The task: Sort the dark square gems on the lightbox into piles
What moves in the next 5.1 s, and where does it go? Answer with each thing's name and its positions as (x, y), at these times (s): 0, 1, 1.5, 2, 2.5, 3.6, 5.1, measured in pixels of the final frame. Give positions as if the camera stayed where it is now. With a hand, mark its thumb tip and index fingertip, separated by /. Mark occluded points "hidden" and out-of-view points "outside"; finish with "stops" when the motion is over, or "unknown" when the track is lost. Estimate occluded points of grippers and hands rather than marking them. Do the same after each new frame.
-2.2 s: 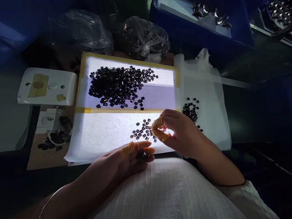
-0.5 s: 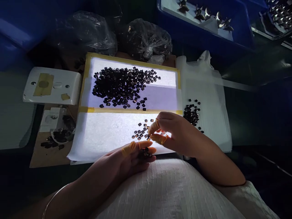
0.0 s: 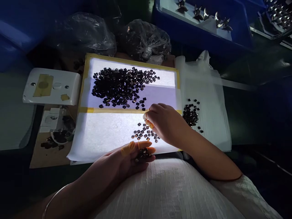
left hand: (135, 141)/(149, 144) (136, 140)/(150, 144) (137, 144)/(152, 151) stops
right hand: (153, 119)/(150, 124) (153, 143)/(151, 144) (154, 131)/(153, 134) (163, 128)/(155, 130) (165, 131)/(156, 132) (167, 133)/(164, 135) (167, 131)/(163, 132)

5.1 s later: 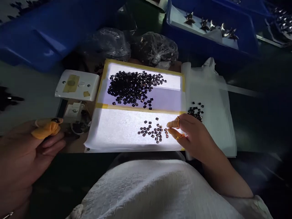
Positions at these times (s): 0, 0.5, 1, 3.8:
right hand: (172, 129)/(168, 130) (171, 137)/(169, 144) (177, 128)/(173, 131) (175, 131)/(174, 135)

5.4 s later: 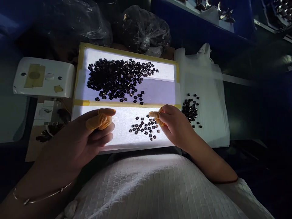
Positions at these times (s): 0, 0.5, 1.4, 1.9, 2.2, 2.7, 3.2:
right hand: (162, 118)/(149, 115) (160, 120)/(149, 115) (152, 136)/(150, 112) (155, 133)/(150, 113) (153, 134)/(150, 113) (154, 123)/(150, 110) (160, 111)/(153, 103)

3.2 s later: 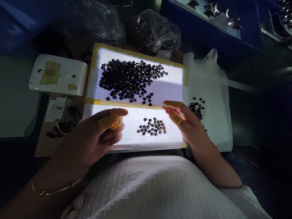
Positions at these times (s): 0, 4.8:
left hand: (122, 117)/(122, 117) outside
right hand: (170, 114)/(163, 105) (179, 100)/(170, 94)

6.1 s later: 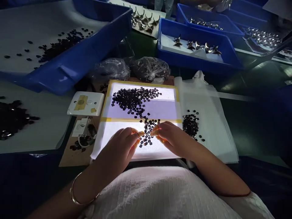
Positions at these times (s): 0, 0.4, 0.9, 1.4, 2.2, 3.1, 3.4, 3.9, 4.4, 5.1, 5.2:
left hand: (135, 141)/(143, 136) (138, 139)/(140, 140) (138, 139)/(146, 138) (139, 137)/(145, 140) (142, 137)/(143, 142) unknown
right hand: (161, 138)/(152, 140) (160, 130)/(154, 130) (166, 128)/(159, 128) (163, 128)/(157, 128) (163, 128)/(158, 128) (164, 128)/(158, 128) (164, 129)/(158, 129) (160, 133)/(152, 135) (162, 136)/(159, 140) (160, 136)/(157, 141) (166, 136)/(164, 141)

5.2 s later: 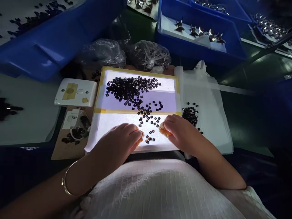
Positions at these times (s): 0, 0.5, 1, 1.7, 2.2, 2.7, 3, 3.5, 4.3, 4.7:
left hand: (137, 139)/(137, 142) (138, 132)/(138, 133) (141, 142)/(144, 141) (137, 140)/(138, 139) (144, 141)/(144, 145) (125, 130)/(124, 132) (132, 139)/(132, 136) (137, 137)/(138, 131) (130, 126)/(130, 126) (122, 132)/(120, 136)
right hand: (164, 129)/(162, 134) (161, 137)/(159, 140) (159, 131)/(156, 134) (159, 137)/(157, 140) (161, 135)/(158, 138) (173, 132)/(171, 135) (172, 130)/(165, 130) (169, 127)/(166, 129) (169, 127)/(161, 128) (168, 130)/(163, 134)

